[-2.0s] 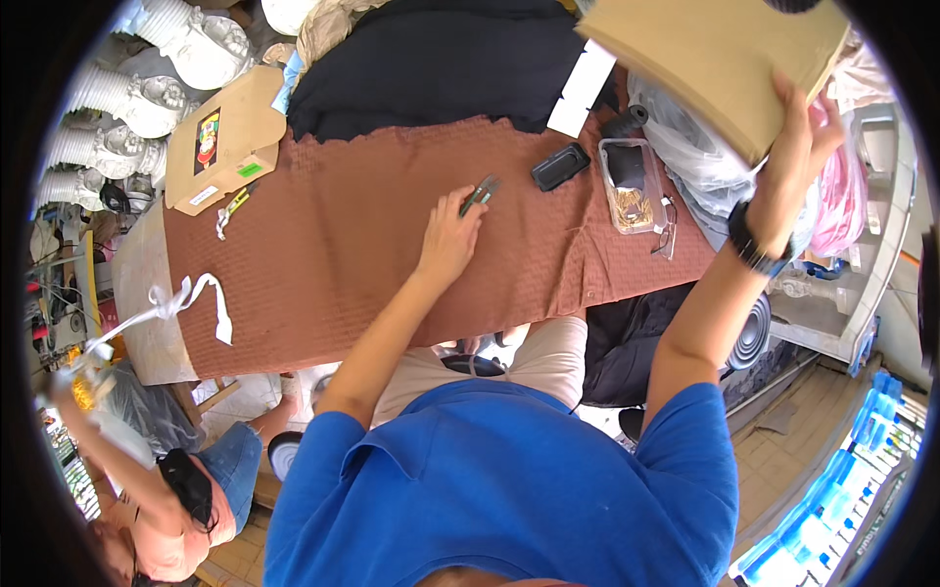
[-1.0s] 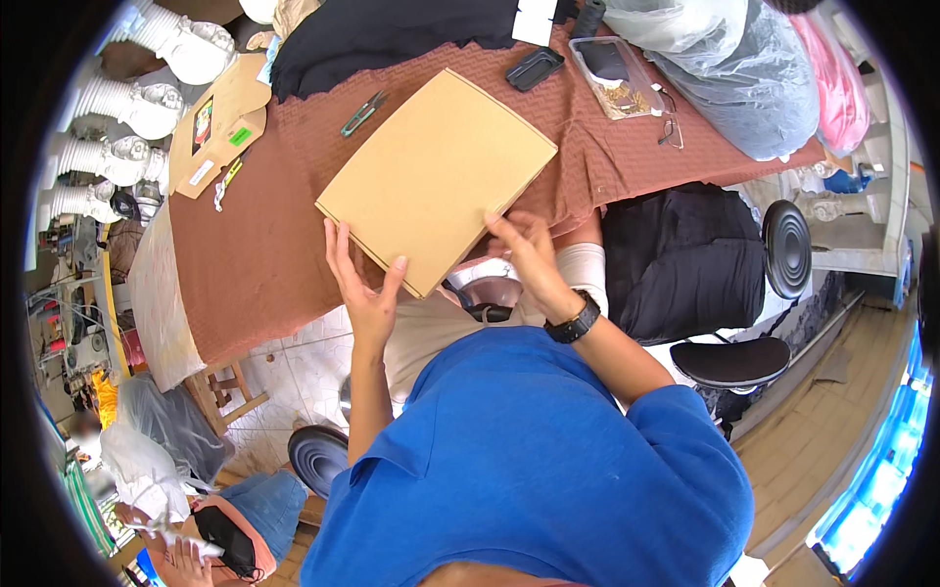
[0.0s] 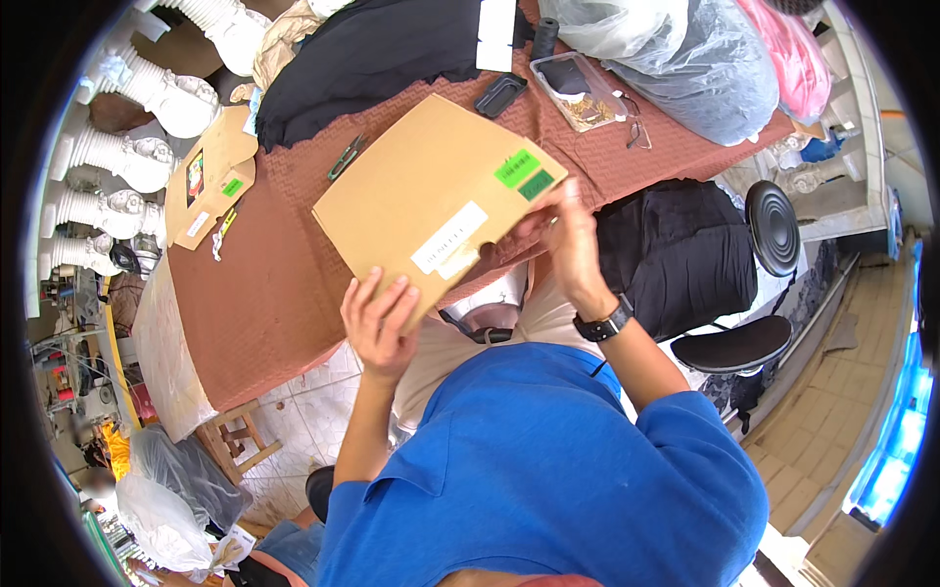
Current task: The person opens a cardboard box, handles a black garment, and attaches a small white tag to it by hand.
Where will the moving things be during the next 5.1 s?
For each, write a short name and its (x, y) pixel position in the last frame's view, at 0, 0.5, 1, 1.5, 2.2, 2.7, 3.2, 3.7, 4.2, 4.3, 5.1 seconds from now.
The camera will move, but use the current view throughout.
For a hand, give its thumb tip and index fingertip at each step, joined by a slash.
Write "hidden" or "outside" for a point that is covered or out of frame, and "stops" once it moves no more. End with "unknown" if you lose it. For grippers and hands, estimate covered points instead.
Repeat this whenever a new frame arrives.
brown cardboard box with BENEPETS label: (436, 203) (409, 175) (404, 171) (441, 189) (433, 185) (436, 183) (441, 184) (437, 182) (437, 169) (432, 165) (427, 145)
black rectangular device: (499, 95) (507, 96) (451, 181) hidden hidden hidden hidden hidden (444, 173) (444, 173) (608, 70)
left hand: (412, 304)/(414, 287) (276, 185)/(273, 164) (270, 162)/(258, 160) (388, 265)/(342, 241) (383, 269)/(340, 254) (383, 265)/(352, 242) (376, 267)/(360, 254) (374, 263)/(349, 246) (293, 189)/(282, 158) (280, 168)/(277, 142) (264, 150)/(257, 138)
right hand: (569, 186)/(532, 201) (527, 99)/(515, 97) (484, 189)/(476, 184) (577, 126)/(576, 115) (529, 154)/(528, 145) (513, 209)/(524, 155) (552, 190)/(541, 164) (546, 184)/(535, 160) (511, 151)/(533, 141) (480, 185)/(465, 173) (619, 85)/(618, 74)

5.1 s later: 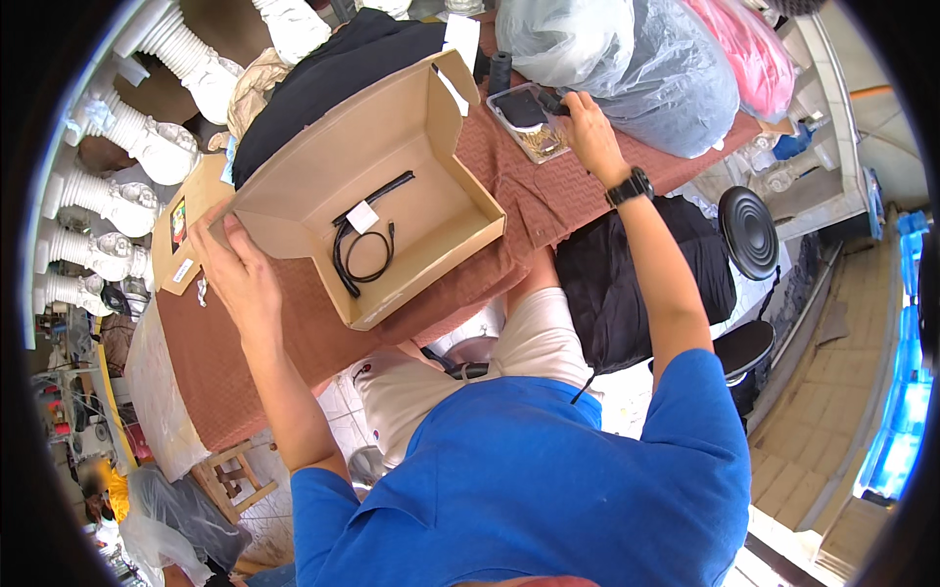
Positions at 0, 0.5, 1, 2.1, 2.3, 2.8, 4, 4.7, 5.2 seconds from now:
brown cardboard box with BENEPETS label: (379, 198) (366, 202) (362, 211) (402, 248) (396, 241) (362, 217) (341, 181) (338, 181) (339, 190)
black rectangular device: (555, 101) (542, 82) (542, 88) (563, 106) stops
left hand: (230, 213)/(224, 200) (227, 223)/(223, 210) (230, 228)/(229, 212) (370, 325)/(345, 309) (353, 321)/(335, 309) (302, 251)/(275, 241) (285, 205)/(247, 159) (290, 218)/(239, 152) (298, 234)/(264, 176)
right hand: (570, 114)/(567, 103) (556, 89)/(557, 82) (552, 96)/(554, 96) (521, 242)/(506, 215) (508, 224)/(504, 214) (479, 144)/(506, 124) (430, 90)/(448, 54) (438, 78)/(436, 37) (439, 79)/(446, 62)

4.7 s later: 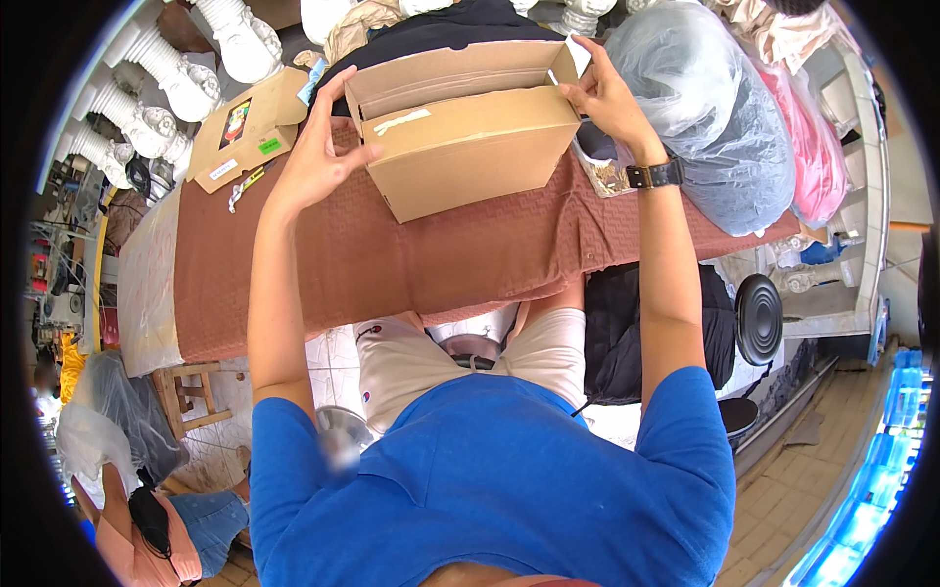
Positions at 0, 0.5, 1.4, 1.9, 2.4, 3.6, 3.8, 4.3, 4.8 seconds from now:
brown cardboard box with BENEPETS label: (467, 135) (473, 144) (533, 94) outside outside (609, 26) stops
green thread snips: (390, 152) (390, 152) (390, 152) (390, 152) (392, 156) (580, 204) (629, 229) (633, 218) (633, 218)
left hand: (381, 152)/(356, 68) (382, 170)/(371, 101) (470, 200)/(433, 165) (570, 122)/(585, 89) (385, 170)/(377, 153) (512, 229)/(509, 206) (472, 238)/(468, 219) (392, 257)/(384, 248) (396, 256)/(389, 251)
right hand: (561, 84)/(570, 47) (564, 86)/(573, 73) (543, 148)/(591, 114) (626, 14)/(691, 27) outside (590, 201)/(586, 208) (631, 225)/(633, 229) (553, 132)/(566, 121) (581, 81)/(584, 75)

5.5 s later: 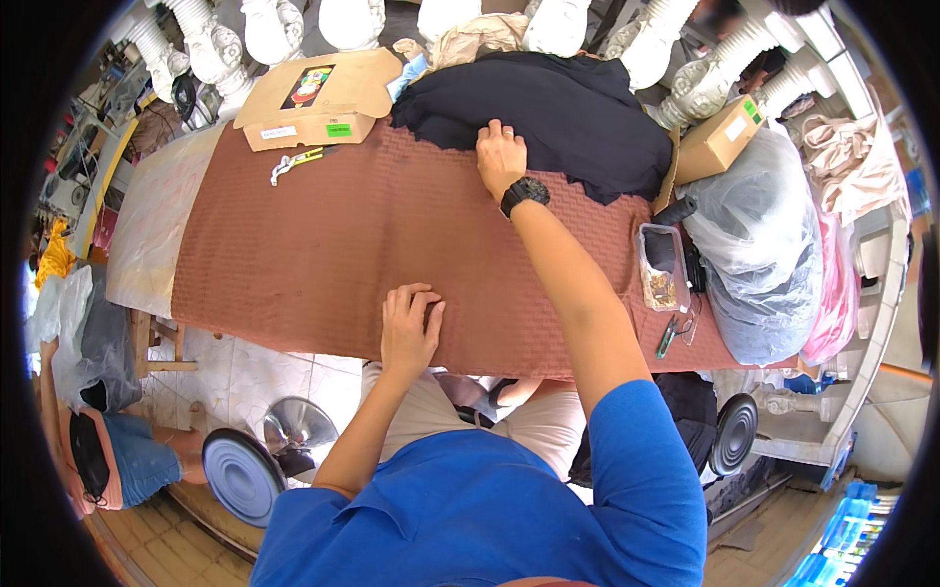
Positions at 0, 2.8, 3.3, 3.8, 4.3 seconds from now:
right hand: (487, 146)/(487, 140) (822, 537)/(884, 483) (600, 258)/(613, 222) (538, 262)/(543, 236) (530, 262)/(535, 237)

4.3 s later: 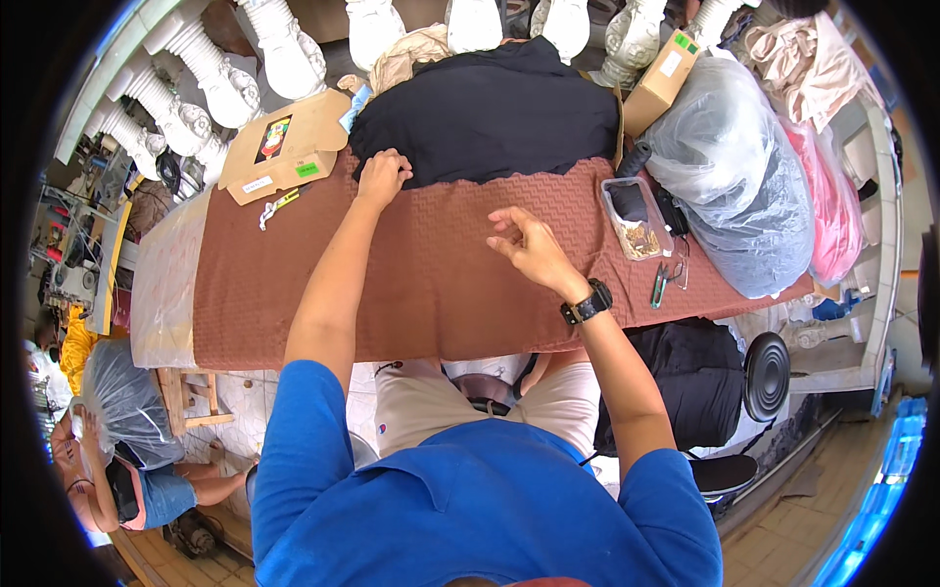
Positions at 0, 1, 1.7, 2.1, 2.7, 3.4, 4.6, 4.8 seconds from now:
black garment: (485, 117) (430, 151) (574, 336) (644, 398) (576, 365) (508, 290) (505, 301) (490, 294)
left hand: (409, 175)/(408, 164) (240, 23)/(252, 16) (164, 100)/(190, 39) (373, 428)/(399, 358) (343, 194)/(324, 152) (397, 377)/(380, 368) (398, 209)/(392, 202) (405, 207)/(393, 205)
right hand: (494, 241)/(495, 218) (584, 104)/(582, 77) (515, 192)/(479, 221) (656, 305)/(617, 277) (632, 137)/(624, 154) (619, 319)/(643, 315) (588, 201)/(590, 194) (566, 196)/(575, 188)

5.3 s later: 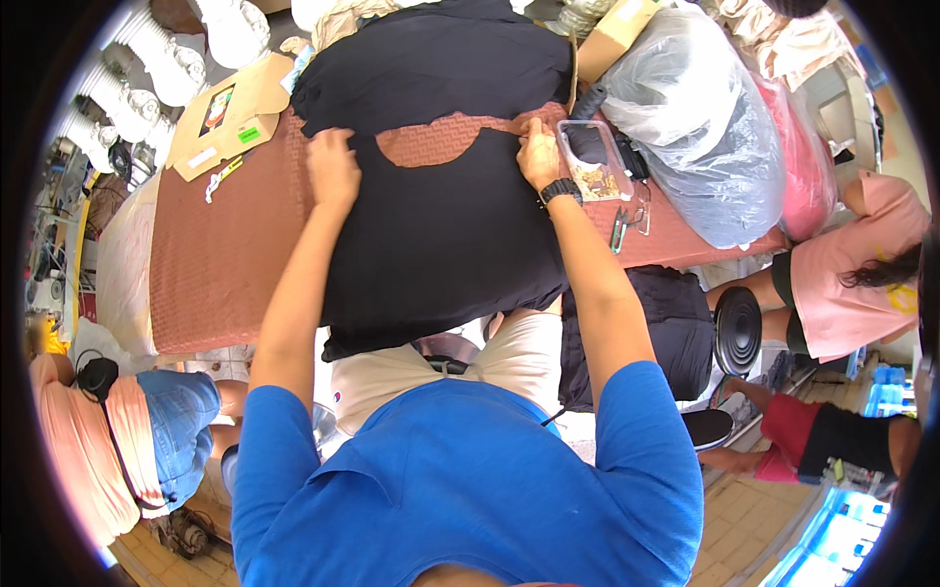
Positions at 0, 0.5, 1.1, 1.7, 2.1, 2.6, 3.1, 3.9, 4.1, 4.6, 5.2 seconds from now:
white notched card: (571, 73) (571, 73) (576, 60) (497, 122) (422, 168) (462, 180) stops
left hand: (351, 152)/(351, 136) (501, 172)/(500, 143) (512, 171)/(505, 137) (466, 120)/(460, 111) (430, 176)/(439, 176) (465, 187)/(455, 158) (460, 182)/(459, 160) (464, 184)/(456, 165) (450, 200)/(444, 180) (452, 206)/(449, 180) (451, 205)/(451, 178)
right hand: (525, 138)/(526, 127) (510, 147)/(507, 130) (559, 97)/(567, 92) (533, 175)/(540, 163) (478, 168)/(479, 156) (493, 145)/(488, 126) (488, 147)/(485, 127) stops

